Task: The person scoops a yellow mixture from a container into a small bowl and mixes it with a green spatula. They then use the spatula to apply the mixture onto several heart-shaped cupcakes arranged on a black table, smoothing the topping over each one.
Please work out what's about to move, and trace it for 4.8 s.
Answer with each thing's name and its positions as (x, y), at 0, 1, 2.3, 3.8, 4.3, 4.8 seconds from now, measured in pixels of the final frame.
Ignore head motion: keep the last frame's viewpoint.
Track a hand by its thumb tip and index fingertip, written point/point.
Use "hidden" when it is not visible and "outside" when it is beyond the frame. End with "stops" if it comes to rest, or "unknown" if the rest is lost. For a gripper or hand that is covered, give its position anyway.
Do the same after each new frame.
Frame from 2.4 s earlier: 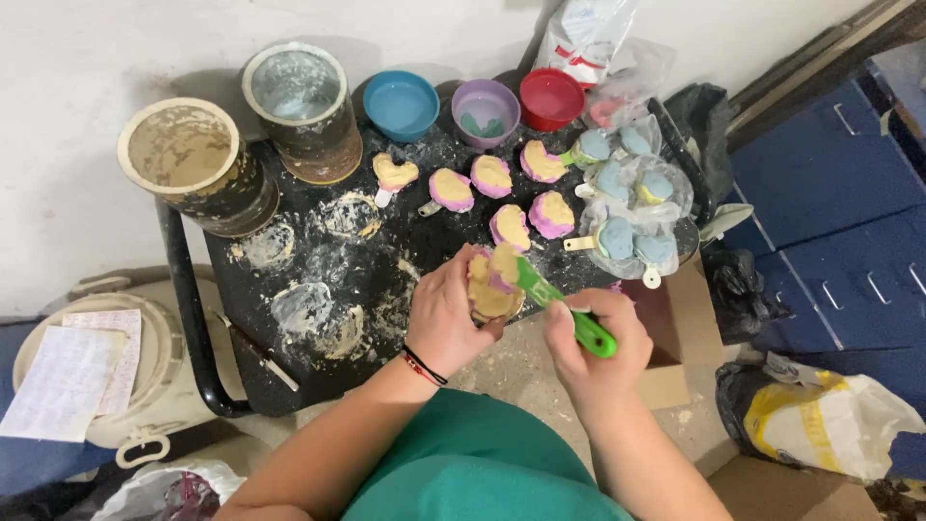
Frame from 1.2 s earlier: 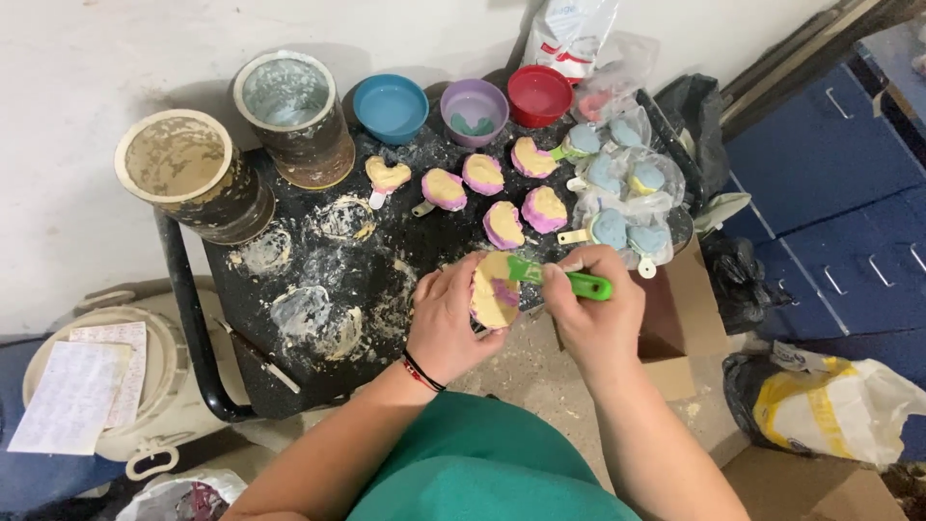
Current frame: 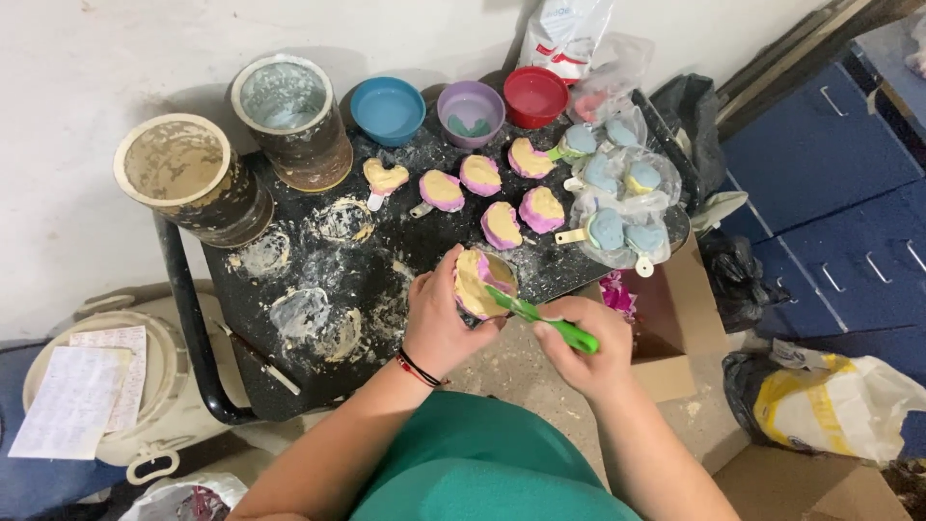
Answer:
green spatula: (535, 316) (550, 282) (523, 286) (554, 289) (523, 294) (548, 298)
small mixing bowl of yellow paste: (496, 279) (496, 279) (496, 279) (496, 279) (491, 284) (509, 304)
pink dental mold with yellow paste: (477, 284) (452, 284) (459, 295) (460, 272) (432, 234) (449, 239)
left hand: (498, 325)/(461, 250) (467, 316)/(429, 253) (478, 325)/(441, 262) (465, 315)/(460, 238) (453, 255)/(412, 205) (467, 267)/(430, 213)
right hand: (534, 323)/(540, 310) (556, 283)/(564, 278) (526, 281)/(525, 277) (572, 282)/(571, 270) (518, 300)/(525, 284) (556, 290)/(550, 277)

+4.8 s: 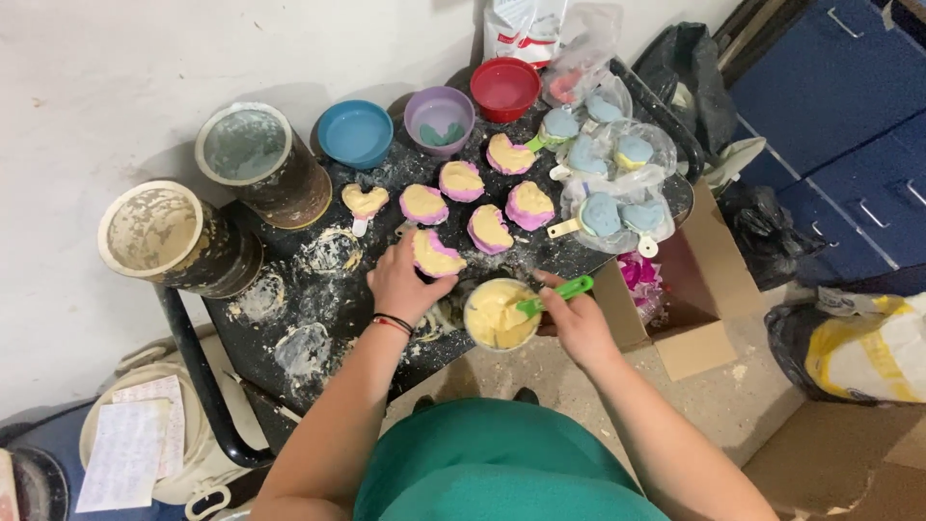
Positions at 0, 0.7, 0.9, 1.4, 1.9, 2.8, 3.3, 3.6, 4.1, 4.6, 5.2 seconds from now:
green spatula: (547, 298) (575, 300) (571, 295) (563, 274) (544, 276) (427, 302) (408, 346) (429, 343) (511, 296) (545, 307) (473, 346)
small mixing bowl of yellow paste: (502, 314) (528, 309) (524, 309) (517, 317) (498, 336) (447, 329) (356, 310) (368, 300) (426, 291) (463, 303) (435, 316)
left hand: (457, 280)/(413, 231) (457, 290)/(412, 236) (442, 289)/(417, 244) (494, 366)/(500, 310) (444, 305)/(477, 272) (426, 278)/(443, 273) (320, 286)/(346, 263) (326, 280)/(350, 259) (383, 271)/(404, 257) (429, 288)/(435, 281) (401, 307)/(405, 287)
right hand: (553, 289)/(546, 275) (581, 291)/(575, 276) (582, 282)/(574, 269) (556, 265)/(541, 256) (524, 269)/(493, 260) (466, 305)/(437, 299) (417, 370)/(426, 345) (436, 357)/(430, 340) (549, 300)/(527, 290) (572, 313)/(562, 302) (497, 360)/(487, 352)

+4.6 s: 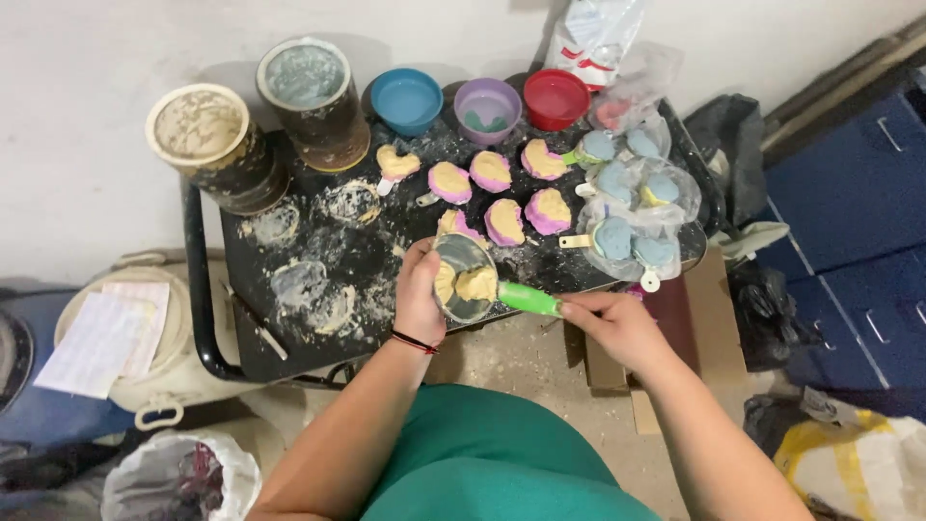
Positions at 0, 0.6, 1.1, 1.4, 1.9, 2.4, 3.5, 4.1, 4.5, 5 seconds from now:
green spatula: (538, 301) (460, 319) (496, 253) (491, 245) (491, 239) (503, 244) (510, 255) (493, 240) (486, 243) (484, 232)
small mixing bowl of yellow paste: (462, 278) (433, 278) (384, 261) (380, 275) stops
left hand: (435, 253)/(441, 250) (405, 258)/(412, 245) (359, 237)/(380, 238) (345, 249)/(367, 248) stops
right hand: (562, 313)/(555, 301) (479, 338)/(471, 329) (508, 269)/(505, 291) (507, 255)/(502, 238) (511, 250)/(502, 232) (518, 255)/(513, 241) (518, 269)/(522, 263) (504, 253)/(506, 240) (495, 259)/(500, 250) (495, 244)/(498, 233)

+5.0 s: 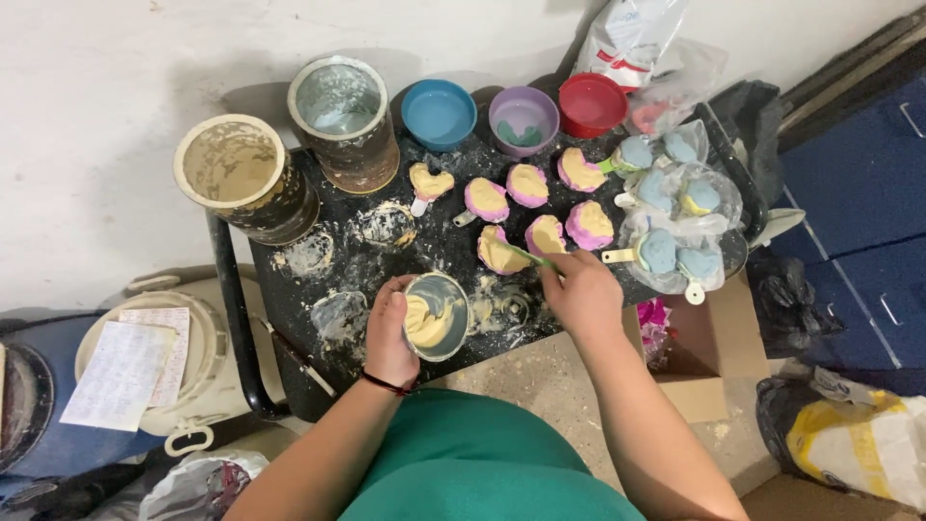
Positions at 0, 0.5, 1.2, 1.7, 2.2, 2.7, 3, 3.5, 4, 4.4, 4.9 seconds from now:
green spatula: (532, 258) (520, 253) (540, 255) (558, 272) (561, 274) (554, 259) (556, 258) (476, 305) (497, 291) (512, 298) (463, 328)
small mixing bowl of yellow paste: (434, 316) (431, 316) (435, 315) (471, 290) (472, 303) (465, 305) (461, 301) (451, 292) (444, 278) (433, 281) (425, 279)
left hand: (399, 287)/(419, 278) (396, 289)/(415, 279) (400, 285)/(422, 279) (461, 251)/(477, 254) (459, 265)/(473, 267) (446, 267)/(462, 270) (439, 265)/(457, 266) (435, 280)/(443, 253) (407, 256)/(428, 251) (414, 258)/(417, 254) (415, 264)/(404, 248)
right hand: (545, 271)/(546, 258) (534, 264)/(535, 258) (551, 267)/(550, 254) (573, 284)/(572, 275) (574, 285)/(575, 278) (565, 274)/(567, 263) (568, 274)/(571, 264) (505, 325)/(498, 310) (513, 309)/(509, 288) (545, 308)/(530, 290) (484, 336)/(475, 333)

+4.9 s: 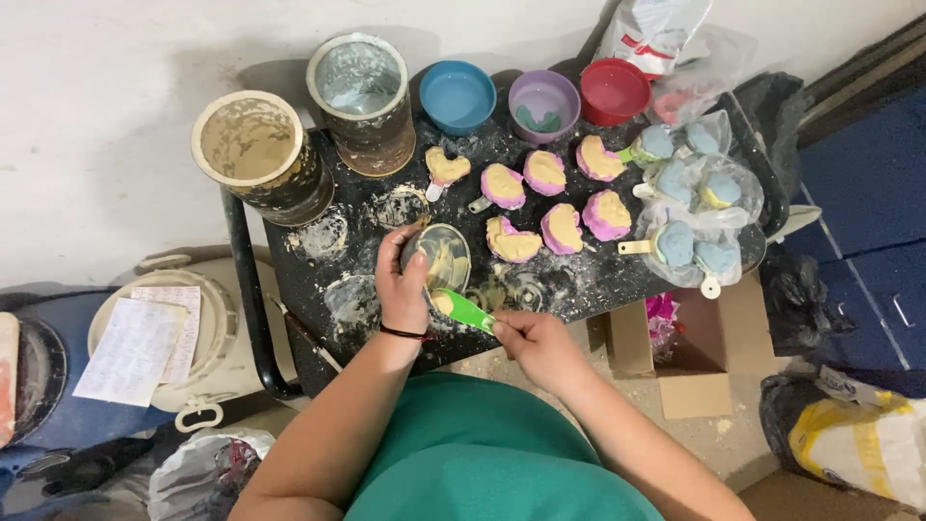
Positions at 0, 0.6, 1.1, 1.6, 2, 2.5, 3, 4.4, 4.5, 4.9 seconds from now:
green spatula: (475, 314) (515, 241) (504, 242) (501, 223) (499, 218) (516, 231) (518, 236) (530, 235) (556, 232) (522, 289)
small mixing bowl of yellow paste: (438, 263) (404, 280) (408, 283) (406, 284) (410, 282) (414, 282) (419, 286) (416, 277) (417, 275) (493, 282)
left hand: (430, 247)/(417, 232) (367, 259)/(385, 250) (370, 259)/(390, 248) (368, 262)/(388, 252) (371, 262)/(391, 250) (375, 262)/(394, 250) (382, 264)/(400, 254) (375, 255)/(398, 248) (374, 252)/(401, 245) (456, 254)/(483, 253)
right hand: (496, 322)/(486, 319) (526, 270)/(530, 247) (516, 268)/(520, 250) (516, 254)/(517, 233) (518, 244)/(522, 241) (531, 256)/(532, 243) (537, 266)/(536, 245) (545, 254)/(541, 237) (568, 249)/(561, 228) (564, 307)/(544, 287)

